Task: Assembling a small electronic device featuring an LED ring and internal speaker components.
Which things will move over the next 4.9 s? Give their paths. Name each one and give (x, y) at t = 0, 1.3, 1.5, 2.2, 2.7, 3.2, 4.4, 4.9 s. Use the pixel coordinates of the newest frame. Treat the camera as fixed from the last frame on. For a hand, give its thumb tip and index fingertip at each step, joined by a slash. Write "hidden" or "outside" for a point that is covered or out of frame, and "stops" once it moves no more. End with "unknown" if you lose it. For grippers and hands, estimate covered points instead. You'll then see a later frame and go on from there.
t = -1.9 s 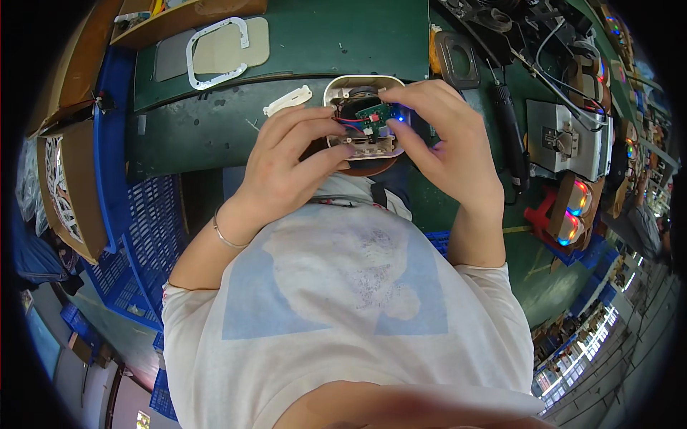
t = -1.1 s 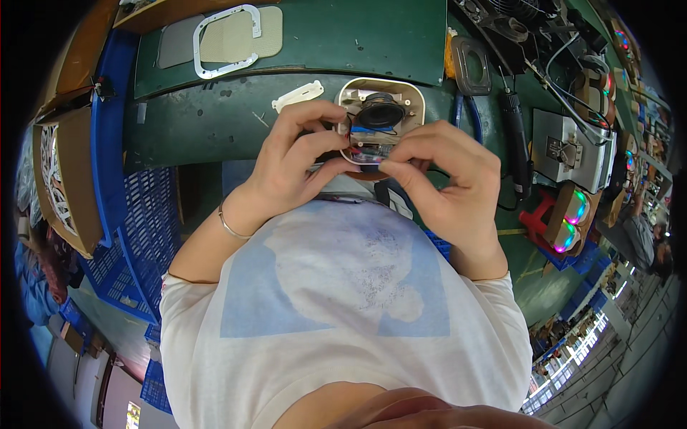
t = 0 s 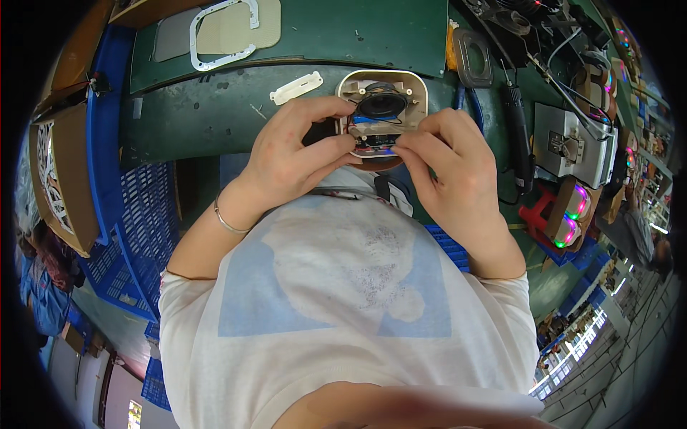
cream plastic cover plate: (296, 88) (296, 88) (296, 88) (296, 88) (296, 88) (296, 88) (296, 88) (384, 141)
left hand: (348, 157)/(349, 141) (358, 162)/(374, 145) (361, 158)/(371, 146) (364, 153)/(364, 148) (346, 156)/(347, 140) (353, 163)/(355, 145) (285, 105)/(280, 95) (342, 143)/(361, 135)
right hand: (408, 149)/(409, 142) (404, 147)/(407, 143) (403, 147)/(407, 144) (407, 144)/(408, 142) (403, 140)/(404, 138) (407, 146)/(406, 143) (436, 112)/(431, 102) (387, 157)/(379, 130)

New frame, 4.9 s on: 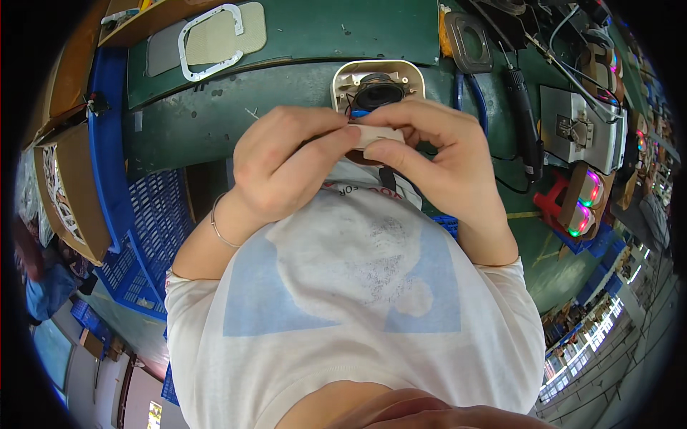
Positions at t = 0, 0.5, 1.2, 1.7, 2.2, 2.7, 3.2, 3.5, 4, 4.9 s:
cream plastic cover plate: (376, 136) (372, 139) (388, 132) stops
black electric screwdriver: (524, 120) (524, 120) (524, 120) (524, 120) (524, 113) (524, 118) (573, 169) (546, 191) (570, 200) (528, 208)
left hand: (336, 141)/(351, 133) (347, 149)/(356, 133) (361, 155)/(385, 137) (370, 154)/(383, 136) (372, 150)/(377, 133) (344, 27)/(340, 23) (314, 94)/(310, 88) (337, 129)/(332, 116) (353, 141)/(351, 124) (355, 141)/(361, 126)
right hand: (382, 152)/(371, 125) (397, 135)/(392, 126) (414, 121)/(416, 114) (408, 124)/(428, 131) (547, 149)/(521, 132) (540, 165)/(518, 143) (625, 258)/(617, 205) (629, 277)/(602, 179) (617, 310)/(615, 169) (626, 260)/(599, 201)

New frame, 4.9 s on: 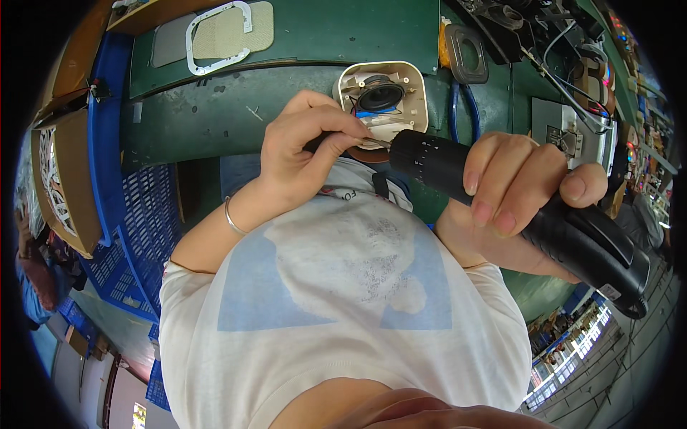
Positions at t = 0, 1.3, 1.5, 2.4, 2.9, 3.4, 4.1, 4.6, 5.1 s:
black electric screwdriver: (521, 206) (530, 209) (533, 200) (550, 176) (532, 156) (576, 174) (576, 155) (578, 150) (560, 202)
left hand: (353, 144)/(360, 130) (372, 154)/(377, 141) (372, 154)/(373, 142) (368, 167)/(374, 146) (265, 116)/(249, 108) (256, 99)/(251, 100) (279, 94)/(277, 91) (281, 95)/(282, 90) (333, 122)/(325, 95)
right hand: (614, 255)/(586, 197) (578, 317)/(548, 175) (584, 316)/(551, 169) (608, 250)/(569, 133) (582, 228)/(518, 106) (606, 243)/(591, 144) (590, 210)/(582, 131) (594, 212)/(585, 128) (615, 290)/(622, 216)

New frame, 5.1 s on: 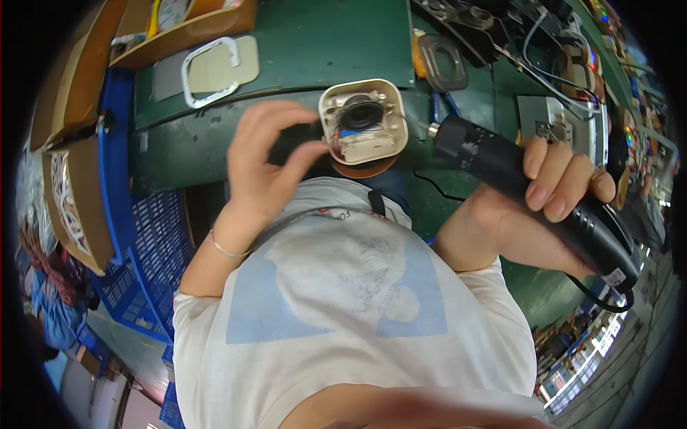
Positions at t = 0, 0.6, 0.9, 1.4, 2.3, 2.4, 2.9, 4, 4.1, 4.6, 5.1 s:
black electric screwdriver: (537, 191) (490, 205) (464, 204) (476, 197) (469, 215) (468, 213) (458, 228) (381, 221) (380, 216) (539, 183) (522, 131)
left hand: (320, 143)/(309, 119) (336, 159)/(339, 149) (341, 163)/(342, 151) (341, 156)/(332, 144) (345, 160)/(337, 146) (346, 161)/(340, 146) (358, 174)/(347, 134) (354, 170)/(342, 150) (354, 170)/(342, 150) (344, 168)/(332, 148) (351, 157)/(346, 138)
right hand: (616, 275)/(607, 193) (605, 289)/(548, 175) (590, 261)/(527, 176) (599, 288)/(531, 177) (570, 242)/(515, 198) (573, 242)/(515, 199) (539, 248)/(491, 205) (388, 232)/(395, 211) (377, 231)/(395, 214) (609, 274)/(565, 163) (554, 160)/(533, 131)

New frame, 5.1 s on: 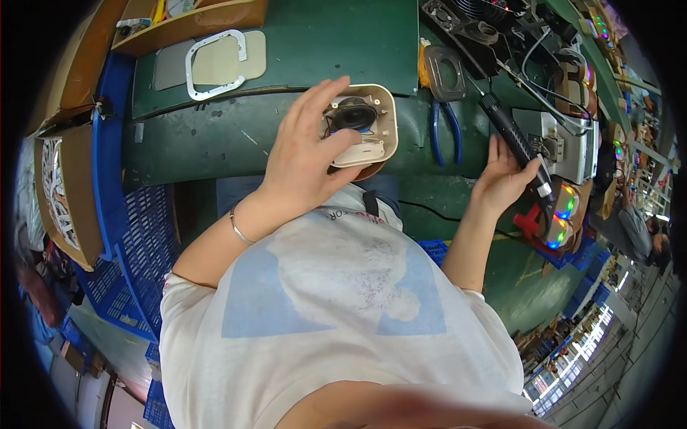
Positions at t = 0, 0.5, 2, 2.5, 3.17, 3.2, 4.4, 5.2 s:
cream speaker housing with brown strap: (357, 125) (358, 125) (358, 125) (358, 125) (355, 125) (355, 125) (360, 58) (360, 48)
black electric screwdriver: (516, 144) (497, 128) stops
white LED ring board: (216, 64) (221, 59) (357, 123) (354, 129) (354, 124) (354, 123) (359, 57) (359, 48)
left hand: (352, 159)/(350, 141) (255, 104)/(246, 88) (320, 151)/(334, 147) (317, 167)/(330, 157) (342, 169)/(354, 156) (342, 169)/(354, 156) (341, 97)/(352, 85) (334, 87)/(353, 74)
right hand: (546, 172)/(527, 144) (495, 135)/(473, 134) (473, 128)/(459, 128) (473, 127)/(458, 128) (472, 127)/(459, 127) (472, 127)/(459, 127) (473, 126)/(459, 127) (441, 115)/(430, 115)

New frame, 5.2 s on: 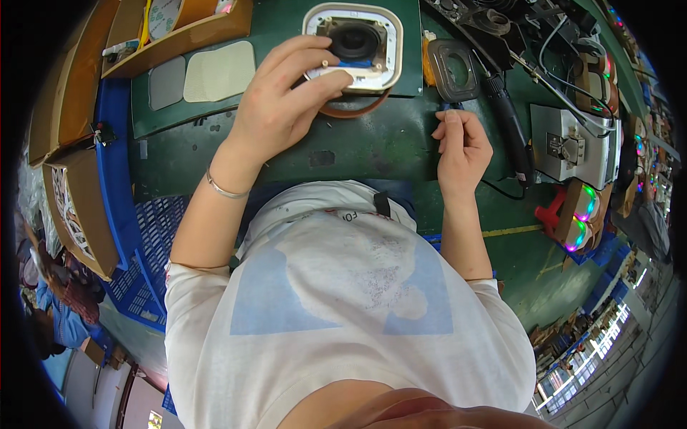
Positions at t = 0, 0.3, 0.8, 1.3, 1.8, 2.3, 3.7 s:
cream speaker housing with brown strap: (352, 48) (354, 44) (351, 44) (336, 33) stops
white LED ring board: (352, 48) (354, 44) (351, 42) (337, 31) (335, 31) (339, 31) (341, 33)
soldering iron with feed tube: (564, 97) (564, 97) (564, 97) (581, 102) (601, 136) (582, 121) (484, 87)
left hand: (330, 92)/(347, 78) (328, 83)/(346, 69) (330, 80)/(345, 66) (320, 68)/(332, 57) (316, 69)/(326, 58) (319, 67)/(328, 56) (326, 72)/(332, 60)
right hand: (450, 113)/(438, 114) (456, 112)/(443, 113) (540, 97)/(543, 85) (574, 93)/(575, 93) (601, 131)/(602, 148) (596, 131)/(589, 132) (492, 96)/(494, 81)

